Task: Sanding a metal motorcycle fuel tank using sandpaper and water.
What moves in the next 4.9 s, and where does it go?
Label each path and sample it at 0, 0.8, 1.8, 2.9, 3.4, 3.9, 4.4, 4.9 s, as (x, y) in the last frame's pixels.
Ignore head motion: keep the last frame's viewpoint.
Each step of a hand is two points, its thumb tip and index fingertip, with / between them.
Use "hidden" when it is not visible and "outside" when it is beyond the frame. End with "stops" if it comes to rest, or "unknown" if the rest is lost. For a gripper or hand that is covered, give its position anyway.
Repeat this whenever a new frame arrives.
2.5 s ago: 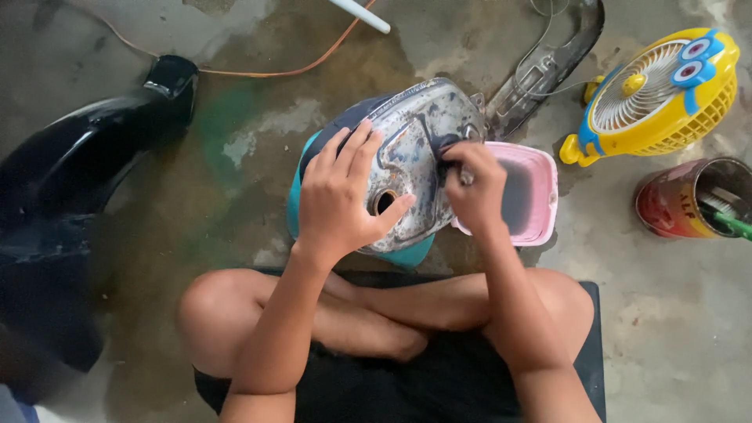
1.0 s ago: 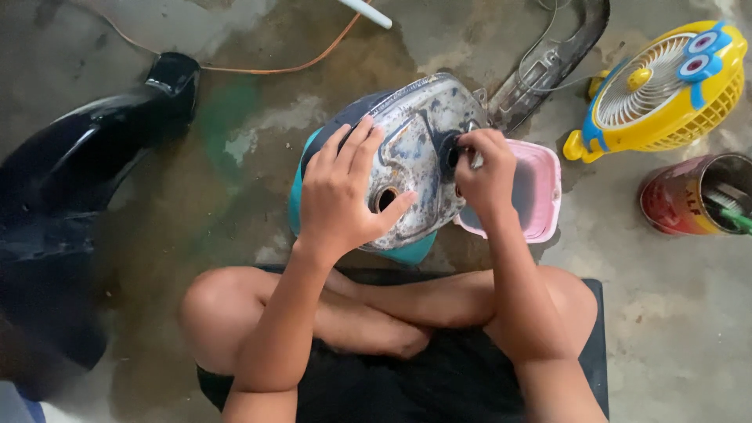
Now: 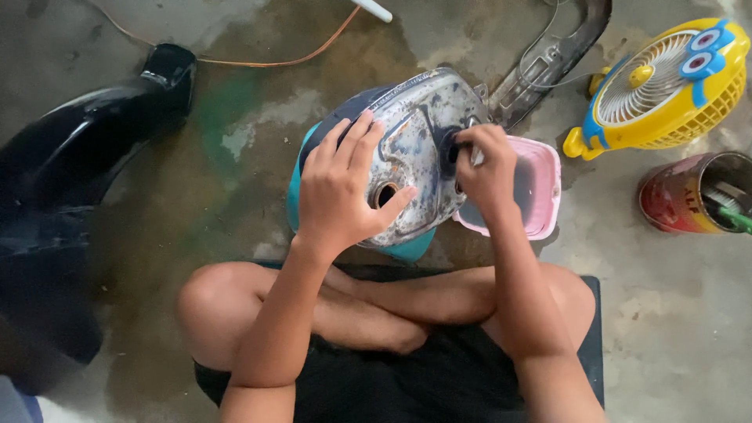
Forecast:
folded dark sandpaper: (465, 145) (462, 146) (455, 151) (467, 142) (466, 134) (467, 143) (453, 160) (451, 152)
right hand: (465, 153)/(460, 141) (466, 154)/(457, 145) (458, 163)/(450, 150) (471, 155)/(458, 143) (469, 149)/(459, 144) (465, 167)/(456, 168) (452, 174)/(452, 155) (443, 172)/(448, 152)

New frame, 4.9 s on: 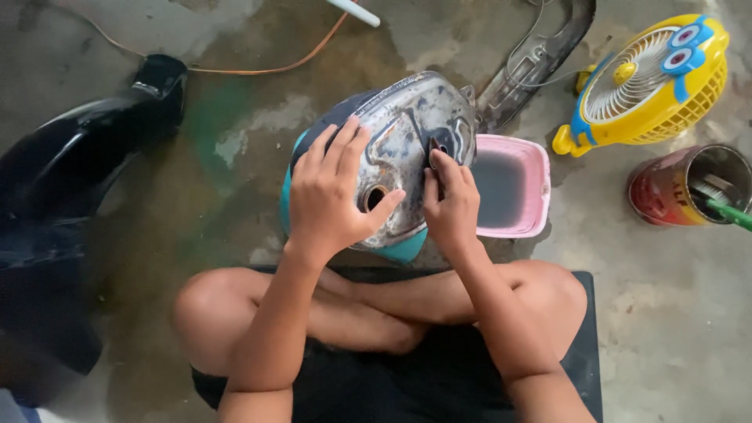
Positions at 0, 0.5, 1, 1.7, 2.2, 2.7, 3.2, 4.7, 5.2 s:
folded dark sandpaper: (437, 154) (431, 160) (434, 153) (435, 164) (439, 141) (435, 161) (439, 138) (431, 162) (436, 142)
right hand: (431, 174)/(435, 155) (433, 175)/(433, 157) (434, 169)/(434, 152) (436, 172)/(436, 155) (436, 169)/(437, 150) (436, 172)/(436, 154) (440, 156)/(441, 139) (432, 174)/(432, 155) (437, 164)/(436, 147)

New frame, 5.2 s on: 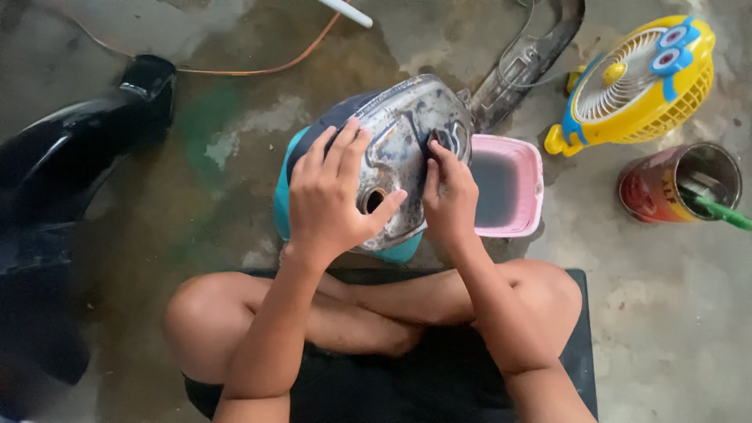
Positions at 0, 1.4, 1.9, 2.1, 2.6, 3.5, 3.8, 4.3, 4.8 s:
right hand: (434, 165)/(434, 148) (430, 178)/(433, 151) (430, 177)/(429, 151) (439, 175)/(434, 148) (444, 177)/(437, 149) (442, 177)/(437, 150) (446, 175)/(441, 149) (444, 173)/(437, 150) (439, 180)/(433, 152)

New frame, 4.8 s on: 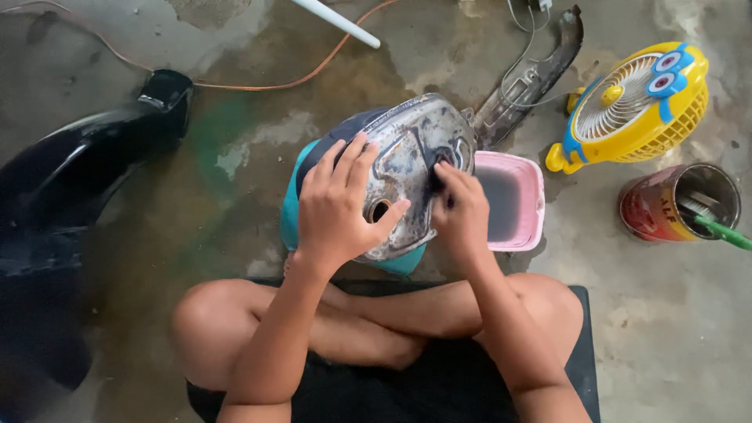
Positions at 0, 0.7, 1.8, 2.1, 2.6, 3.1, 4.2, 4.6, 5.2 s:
right hand: (443, 193)/(438, 167) (452, 193)/(443, 164) (441, 194)/(436, 165) (440, 196)/(437, 164) (441, 195)/(438, 165) (449, 186)/(443, 166) (454, 185)/(459, 159) stops

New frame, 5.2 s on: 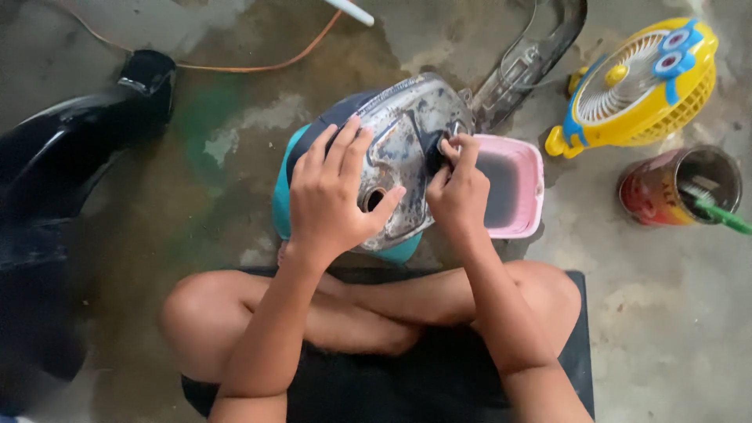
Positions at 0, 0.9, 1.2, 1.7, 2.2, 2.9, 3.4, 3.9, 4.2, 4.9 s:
folded dark sandpaper: (448, 147) (443, 148) (445, 150) (448, 156) (442, 149) (442, 145) (455, 161) (450, 144) (497, 148) (448, 166)
metal motorcycle fuel tank: (387, 160) (386, 162) (387, 164) (385, 166) (383, 168) (395, 164) (400, 162) (400, 160) (408, 160) (409, 158)
right hand: (449, 166)/(459, 141) (440, 165)/(452, 137) (448, 169)/(454, 142) (453, 164)/(453, 145) (447, 165)/(447, 147) (446, 167)/(447, 148) (458, 171)/(457, 153) (454, 155)/(455, 134) (493, 146)/(514, 124) (453, 183)/(452, 157)

